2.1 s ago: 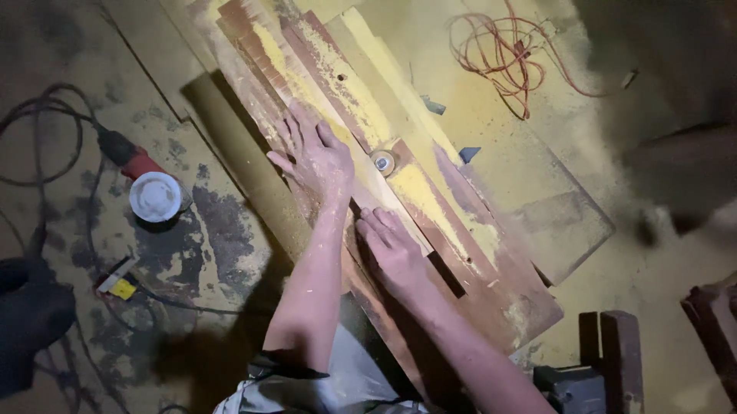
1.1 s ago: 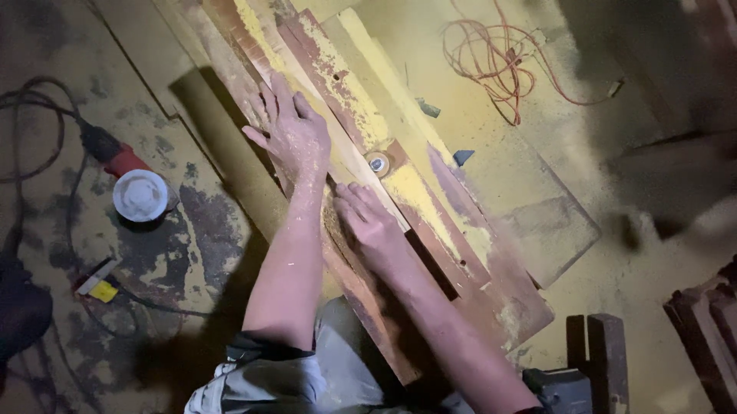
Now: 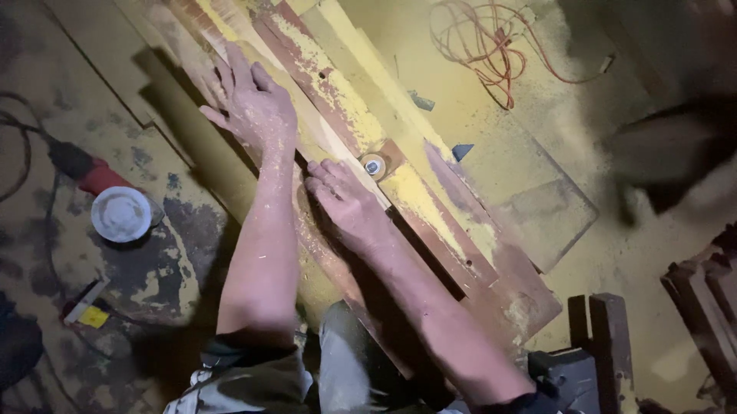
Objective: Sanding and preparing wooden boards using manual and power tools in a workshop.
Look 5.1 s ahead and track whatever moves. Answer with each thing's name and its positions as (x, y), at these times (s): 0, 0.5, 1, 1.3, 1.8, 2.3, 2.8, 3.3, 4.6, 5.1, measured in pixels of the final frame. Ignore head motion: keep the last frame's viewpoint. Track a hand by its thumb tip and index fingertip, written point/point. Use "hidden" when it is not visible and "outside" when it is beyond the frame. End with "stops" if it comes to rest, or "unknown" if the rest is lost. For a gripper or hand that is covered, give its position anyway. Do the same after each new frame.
wooden board with a reddish-brown end: (288, 106) (284, 93) (273, 75) (260, 65) (232, 26) (227, 24) (225, 123) (212, 393) (506, 372) (503, 357)
left hand: (253, 67)/(231, 45) (241, 53)/(221, 30) (228, 36)/(211, 13) (218, 24)/outside (220, 19)/outside (262, 51)/(211, 12) (257, 132)/(192, 112) (239, 403)/(248, 357) (488, 361)/(443, 330) (422, 310)/(392, 273)
right hand: (315, 187)/(310, 181) (319, 176)/(296, 164) (307, 159)/(286, 151) (296, 156)/(273, 141) (229, 162)/(228, 151) (245, 178)/(232, 173) (272, 258)/(262, 252) outside/(341, 412) outside outside

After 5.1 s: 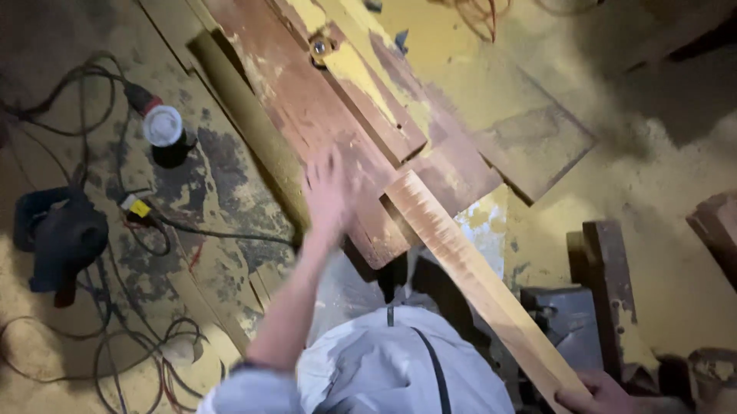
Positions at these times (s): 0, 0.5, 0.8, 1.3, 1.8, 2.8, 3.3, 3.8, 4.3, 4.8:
wooden board with a reddish-brown end: (489, 293) (454, 276) (473, 280) (441, 244) (412, 208) (387, 177) (386, 172) (374, 159) (356, 138) (339, 114)
left hand: (364, 181)/(341, 150) (377, 234)/(372, 218) (423, 287)/(415, 274) (405, 210)/(376, 184) (376, 161)/(346, 151) (355, 135)/(323, 119) (345, 127)/(316, 114) (336, 114)/(309, 103) (318, 97)/(292, 85) (302, 73)/(277, 62)
right hand: (562, 385)/(569, 392) (516, 360)/(519, 362) (533, 372)/(526, 374) (497, 314)/(495, 323) (466, 274)/(464, 277) (440, 239)/(459, 239) (410, 265)/(408, 252) (398, 262)/(392, 244) (381, 235)/(375, 218) (362, 209)/(357, 191)

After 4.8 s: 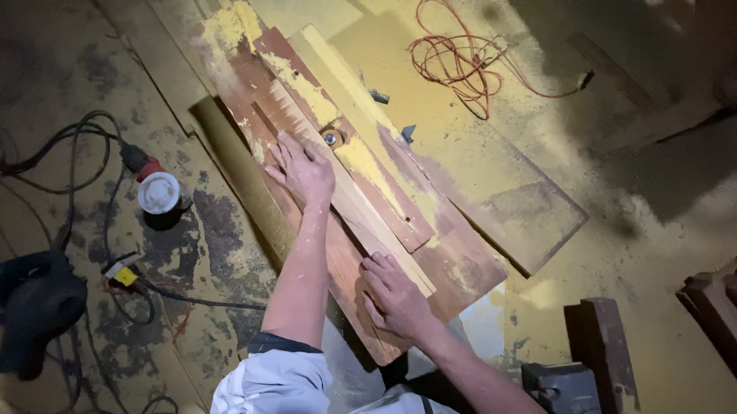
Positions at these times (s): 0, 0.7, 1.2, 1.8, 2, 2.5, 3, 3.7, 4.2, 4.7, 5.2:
wooden board with a reddish-brown end: (343, 190) (309, 147) (281, 110) (258, 78) (247, 64) (217, 26) (217, 21) (196, 182) (124, 395) (202, 398) outside
left hand: (306, 145)/(281, 134) (284, 114)/(256, 99) (262, 83)/(234, 69) (244, 55)/(215, 42) (237, 43)/(210, 34) (258, 57)/(234, 38) (255, 63)/(236, 45) (227, 219)/(202, 189) outside/(207, 388) outside/(232, 384) outside
right hand: (366, 292)/(361, 273) (327, 252)/(327, 230) (300, 213)/(301, 193) (286, 173)/(278, 156) (272, 146)/(267, 139) (246, 116)/(239, 109) (229, 135)/(225, 124) (228, 290)/(229, 299) (173, 391)/(204, 311) (253, 401)/(251, 354) (332, 387)/(322, 364)

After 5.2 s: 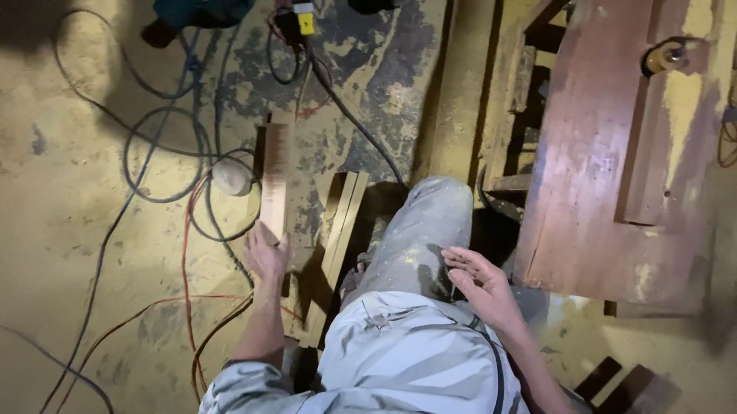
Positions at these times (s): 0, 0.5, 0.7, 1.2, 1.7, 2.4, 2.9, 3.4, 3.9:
pale yellow wooden board: (328, 255) (330, 235) (333, 232) (414, 251) outside outside outside outside outside
left hand: (293, 233)/(261, 218) (349, 238)/(319, 216) (332, 224)/(316, 216) (354, 205)/(357, 206) (365, 306)/(368, 278) (381, 265)/(380, 247) (477, 309)/(511, 294) (583, 372)/(592, 348) (551, 291)/(553, 272)
right hand: (452, 273)/(450, 248) (459, 282)/(457, 260) (457, 286)/(454, 263) (439, 272)/(451, 230) (651, 263)/(624, 241) outside outside (596, 361)/(607, 330) (555, 392)/(563, 363)

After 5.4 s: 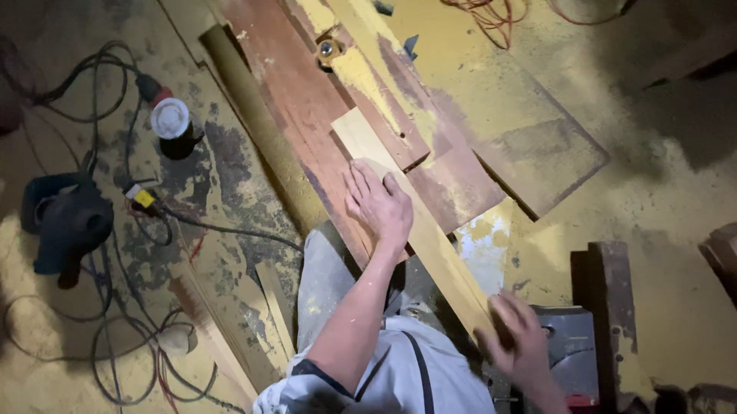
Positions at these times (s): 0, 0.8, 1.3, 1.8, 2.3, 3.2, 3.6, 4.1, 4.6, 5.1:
pale yellow wooden board: (417, 228) (395, 191) (390, 185) (387, 183) (384, 178) (378, 168) (376, 163) (371, 156) (366, 143) (358, 136)
left hand: (386, 172)/(356, 160) (355, 134)/(330, 123) (351, 126)/(326, 116) (345, 124)/(322, 113) (341, 120)/(319, 108) (334, 112)/(314, 99) (332, 108)/(311, 96) (327, 99)/(308, 89) (322, 90)/(302, 79) (319, 87)/(296, 71)
right hand: (474, 328)/(487, 294) (428, 310)/(426, 296) (419, 292)/(417, 280) (418, 287)/(413, 274) (413, 281)/(411, 268) (407, 268)/(402, 254) (404, 265)/(400, 251) (399, 251)/(395, 242) (397, 238)/(391, 233) (380, 235)/(378, 222)

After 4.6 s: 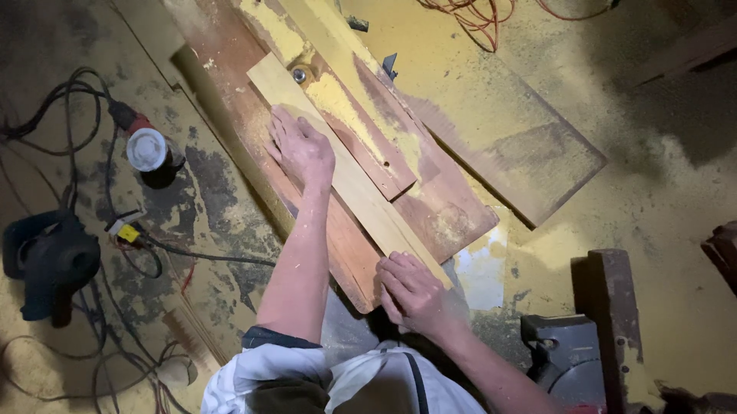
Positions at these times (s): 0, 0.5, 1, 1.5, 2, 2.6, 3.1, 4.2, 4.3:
pale yellow wooden board: (347, 176) (339, 166) (332, 157) (326, 150) (318, 140) (312, 130) (303, 120) (285, 96) (282, 94)
left hand: (298, 118)/(277, 107) (296, 113)/(270, 99) (290, 103)/(263, 90) (284, 96)/(258, 83) (278, 88)/(251, 75) (272, 77)/(246, 65) (265, 70)/(240, 55) (247, 45)/(221, 32) (245, 44)/(219, 31)
right hand: (384, 282)/(378, 276) (368, 273)/(365, 260) (361, 262)/(359, 249) (357, 257)/(354, 240) (351, 245)/(348, 230) (343, 235)/(339, 220) (340, 224)/(334, 210) (317, 191)/(310, 181) (315, 187)/(308, 179)

